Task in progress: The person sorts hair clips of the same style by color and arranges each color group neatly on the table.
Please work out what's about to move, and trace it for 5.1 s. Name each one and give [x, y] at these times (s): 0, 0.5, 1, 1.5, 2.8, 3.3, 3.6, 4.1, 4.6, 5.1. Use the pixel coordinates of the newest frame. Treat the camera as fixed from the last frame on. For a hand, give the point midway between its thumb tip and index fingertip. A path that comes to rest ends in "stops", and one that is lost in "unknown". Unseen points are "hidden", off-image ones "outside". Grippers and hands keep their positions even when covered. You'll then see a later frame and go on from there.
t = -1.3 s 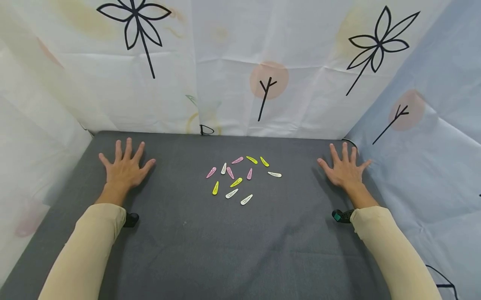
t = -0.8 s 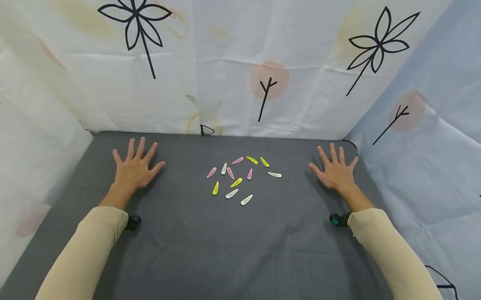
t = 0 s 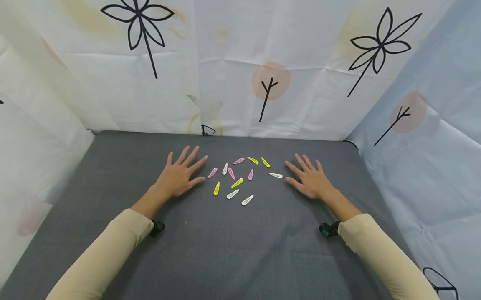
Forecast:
white hair clip: [233, 194] [233, 194] [233, 194] [233, 194] [234, 194] [233, 193] [224, 187] [180, 182] [174, 183] [174, 183]
left hand: [204, 168] [221, 183] [228, 189] [233, 192] [235, 194] [234, 193] [224, 188] [180, 183] [173, 183] [172, 183]
right hand: [287, 171] [281, 180] [280, 184] [278, 179] [275, 175] stops

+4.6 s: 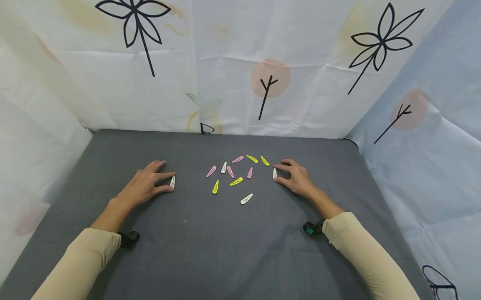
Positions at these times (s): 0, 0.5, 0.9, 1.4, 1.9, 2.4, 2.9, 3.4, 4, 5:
white hair clip: [274, 173] [274, 173] [274, 173] [274, 174] [275, 172] [274, 172] [250, 168] [211, 177] [187, 185] [182, 183]
right hand: [274, 173] [274, 173] [274, 173] [274, 173] [274, 172] [273, 171] [248, 167] [209, 177] [183, 185] [178, 183]

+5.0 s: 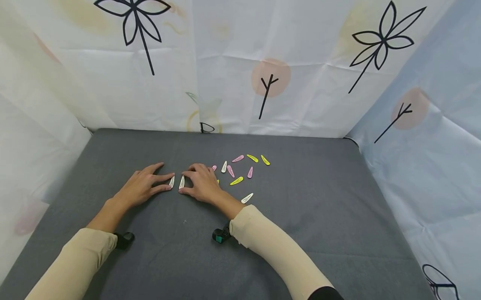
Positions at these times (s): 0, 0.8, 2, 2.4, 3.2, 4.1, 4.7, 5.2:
white hair clip: [224, 167] [224, 167] [224, 167] [218, 168] [193, 184] stops
right hand: [178, 182] [215, 165] [221, 168] [213, 169] [188, 185] [188, 185] [189, 185] [219, 187]

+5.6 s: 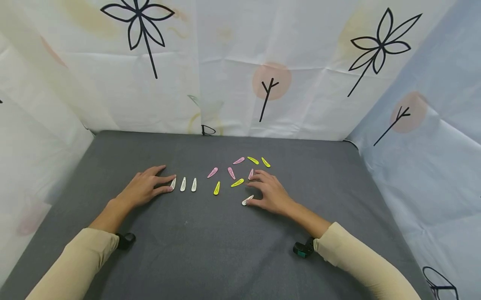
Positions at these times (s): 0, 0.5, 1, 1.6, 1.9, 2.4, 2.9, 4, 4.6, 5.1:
white hair clip: [247, 200] [247, 200] [248, 201] [246, 199] [245, 199] [225, 191] [207, 186] [203, 185] stops
right hand: [245, 196] [251, 204] [248, 203] [245, 202] [243, 201] [223, 193] [205, 188] [200, 187] [202, 187] [234, 180]

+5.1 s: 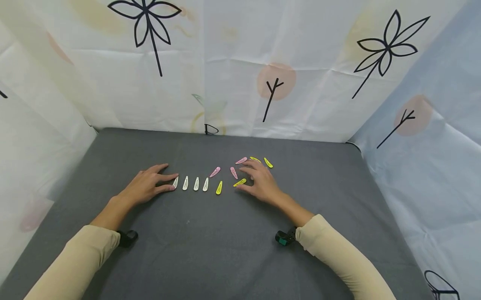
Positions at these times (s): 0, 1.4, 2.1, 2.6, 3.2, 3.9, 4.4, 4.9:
left hand: [173, 183] [176, 177] [209, 173] [209, 173] [208, 172] [210, 173] stops
right hand: [237, 180] [251, 174] stops

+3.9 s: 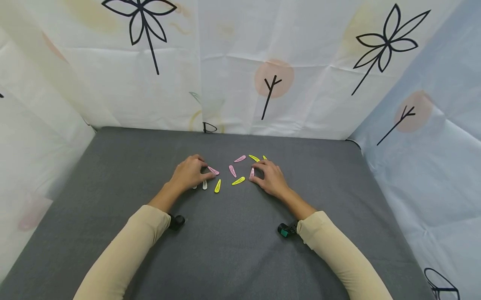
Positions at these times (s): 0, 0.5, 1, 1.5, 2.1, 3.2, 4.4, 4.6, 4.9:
pink hair clip: [213, 171] [214, 171] [213, 170] [208, 169] [201, 168] [201, 169] [170, 193] [169, 196] [167, 199]
left hand: [209, 171] [211, 172] [211, 173] [207, 169] [200, 167] [199, 169] [170, 192] [168, 197] [165, 200]

